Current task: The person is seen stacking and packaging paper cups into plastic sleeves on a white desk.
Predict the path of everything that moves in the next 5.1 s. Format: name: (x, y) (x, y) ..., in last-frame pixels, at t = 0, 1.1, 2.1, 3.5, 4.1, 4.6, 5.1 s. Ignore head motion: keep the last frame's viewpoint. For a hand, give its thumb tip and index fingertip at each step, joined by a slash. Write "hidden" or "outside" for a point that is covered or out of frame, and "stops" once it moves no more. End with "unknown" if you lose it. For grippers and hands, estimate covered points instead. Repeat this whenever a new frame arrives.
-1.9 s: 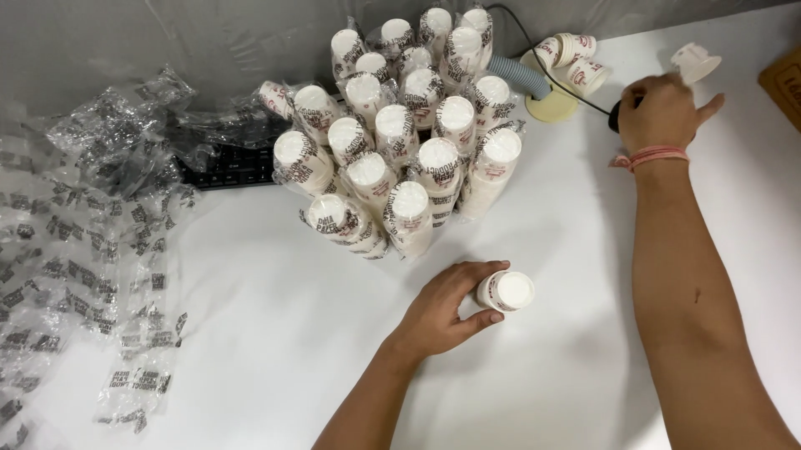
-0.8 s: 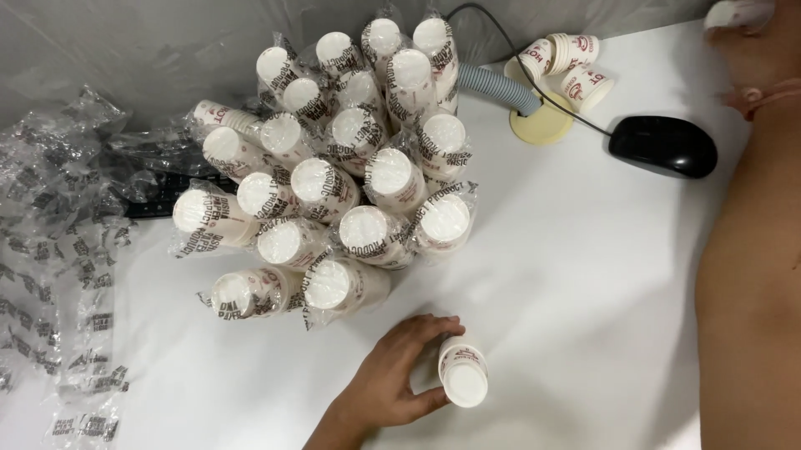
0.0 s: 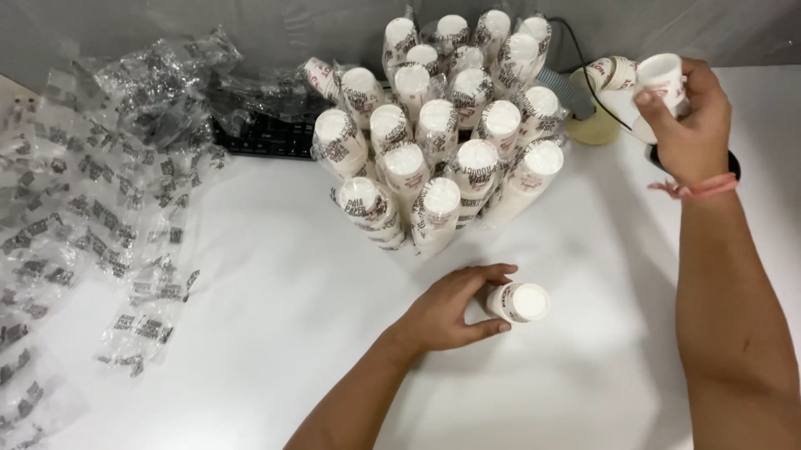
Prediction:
white paper cup with red print: (661, 82) (624, 258) (565, 291) (515, 298) (515, 298) (515, 298) hidden
white paper cup with red print: (622, 72) (622, 72) (622, 72) hidden (642, 99) (583, 240) (550, 363)
short stack of nested paper cups: (601, 72) (601, 72) (601, 72) (590, 54) (668, 92) (565, 198) (648, 259)
left hand: (508, 331)/(512, 271) (503, 326)/(507, 276) (509, 314)/(509, 271) (503, 309)/(502, 264) (495, 311)/(499, 272) (474, 298)/(484, 263) (563, 417)/(552, 263)
right hand: (638, 111)/(652, 89) (615, 242)/(620, 223) (541, 317)/(544, 269) (560, 69)/(594, 40) (639, 105)/(671, 79) (564, 224)/(573, 201) (545, 396)/(569, 343)

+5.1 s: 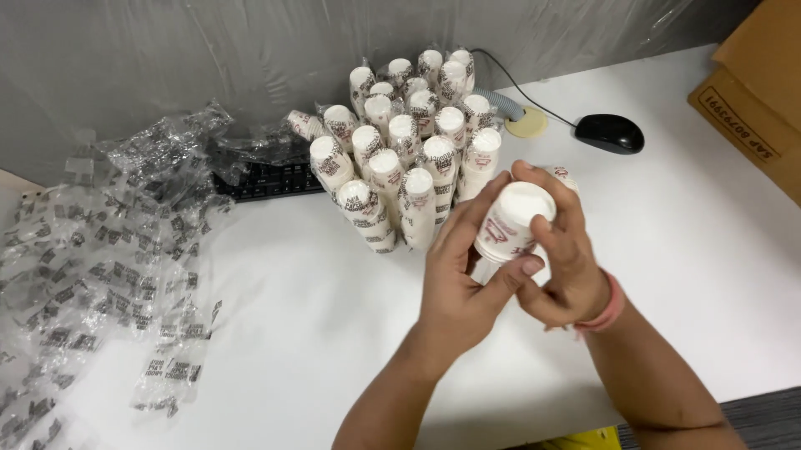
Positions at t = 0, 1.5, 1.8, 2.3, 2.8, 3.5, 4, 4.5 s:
white paper cup with red print: (516, 219) (509, 221) (562, 207) (517, 236) hidden hidden hidden hidden
white paper cup with red print: hidden (487, 254) (492, 250) (486, 229) (526, 257) hidden hidden hidden
short stack of nested paper cups: (563, 179) (563, 179) (563, 179) (563, 179) (576, 163) (523, 205) (435, 172) (514, 221)
left hand: (540, 268)/(508, 182) (510, 284)/(476, 232) (493, 287)/(463, 240) (509, 251)/(494, 205) (541, 281)/(521, 243) (522, 249)/(503, 199) (444, 212)/(415, 168) (511, 257)/(491, 204)
right hand: (528, 269)/(528, 216) (515, 276)/(487, 227) (564, 273)/(550, 211) (511, 274)/(507, 237) (567, 185)/(582, 151) (547, 252)/(544, 193) (515, 270)/(498, 228) (522, 265)/(508, 216)

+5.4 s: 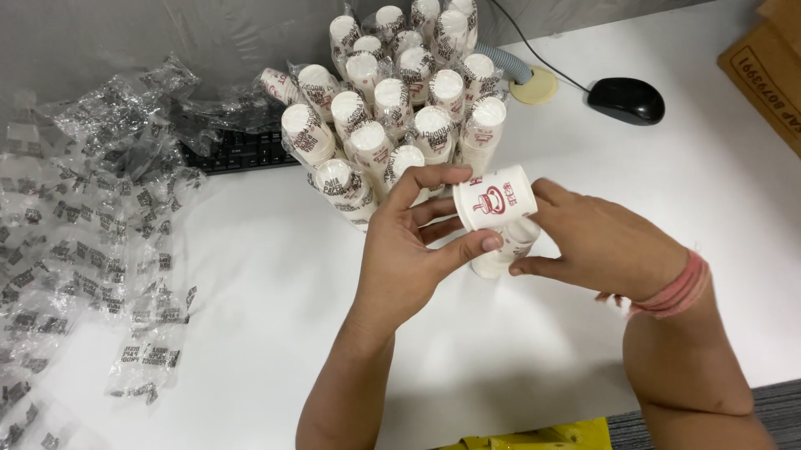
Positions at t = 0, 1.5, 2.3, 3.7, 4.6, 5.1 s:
cardboard box of paper cups: (766, 72) (766, 72) outside outside outside outside
short stack of nested paper cups: (494, 198) (517, 236) (528, 233) stops
left hand: (495, 239)/(466, 180) (541, 261)/(521, 203) (517, 245)/(477, 142) outside outside unknown
right hand: (518, 271)/(525, 223) (528, 261)/(520, 189) outside outside outside outside

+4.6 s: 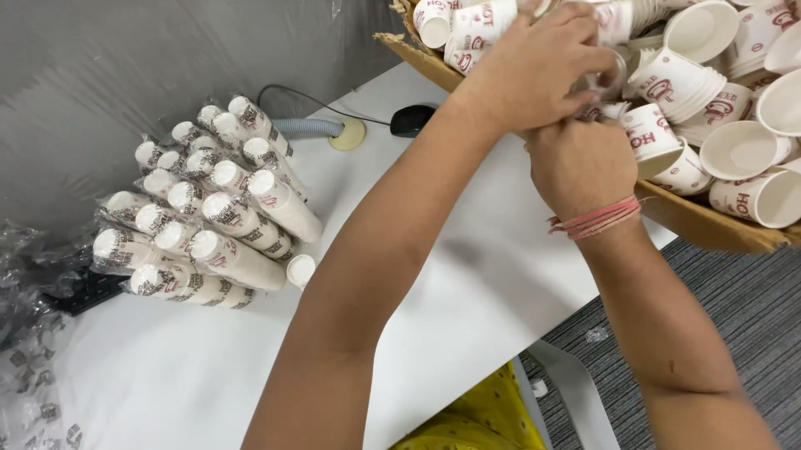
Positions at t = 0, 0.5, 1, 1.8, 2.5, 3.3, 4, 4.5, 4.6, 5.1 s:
cardboard box of paper cups: (632, 106) (566, 135) (551, 135) (527, 135) (556, 107) (526, 112) (545, 119) (520, 123) (518, 119) (563, 153)
short stack of nested paper cups: hidden hidden (452, 400) (340, 174) (358, 157) hidden hidden hidden hidden hidden
white paper cup with red print: hidden hidden hidden hidden hidden hidden hidden hidden (392, 297) (391, 331)
white paper cup with red print: hidden hidden hidden hidden hidden hidden hidden (405, 328) (405, 328) (390, 368)
right hand: (536, 139)/(543, 122) (542, 138)/(558, 132) (561, 156)/(564, 155) (544, 153)/(550, 132) (522, 156)/(534, 146) (523, 145)/(527, 130) (516, 155)/(527, 144) (537, 148)/(546, 129) (560, 148)/(560, 130) (575, 148)/(596, 151)

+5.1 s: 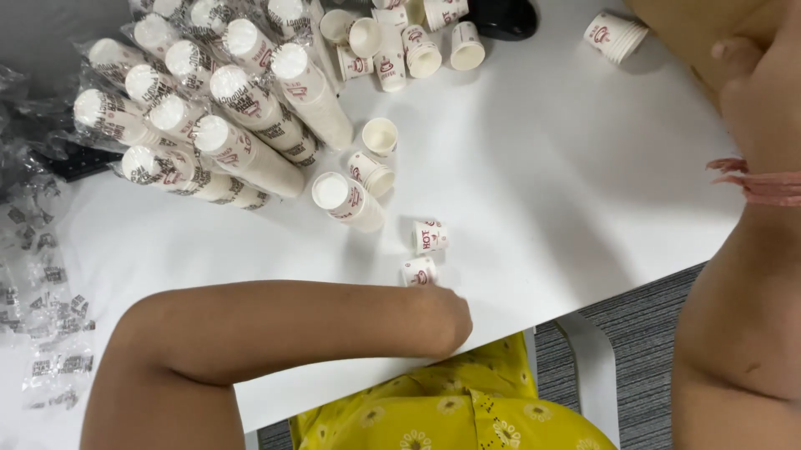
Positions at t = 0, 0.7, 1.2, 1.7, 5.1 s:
cardboard box of paper cups: (726, 56) outside outside outside outside
white paper cup with red print: (431, 236) (531, 172) (465, 11) hidden hidden
left hand: (423, 334)/(435, 316) (493, 249)/(510, 223) (493, 79)/(495, 59) outside unknown
right hand: (733, 54)/(755, 66) (746, 26)/outside (740, 11)/outside outside (722, 29)/(763, 14)

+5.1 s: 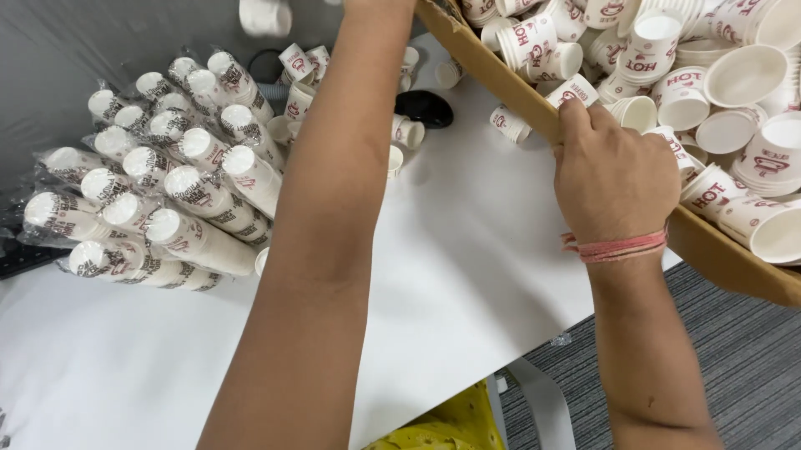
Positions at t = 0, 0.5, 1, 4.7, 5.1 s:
cardboard box of paper cups: (651, 119) (631, 120) (649, 119) (547, 140) (547, 140)
right hand: (562, 143)/(582, 134) (558, 138)/(578, 133) (558, 139)/(578, 135) (534, 248)/(558, 234) (372, 377)/(365, 339)

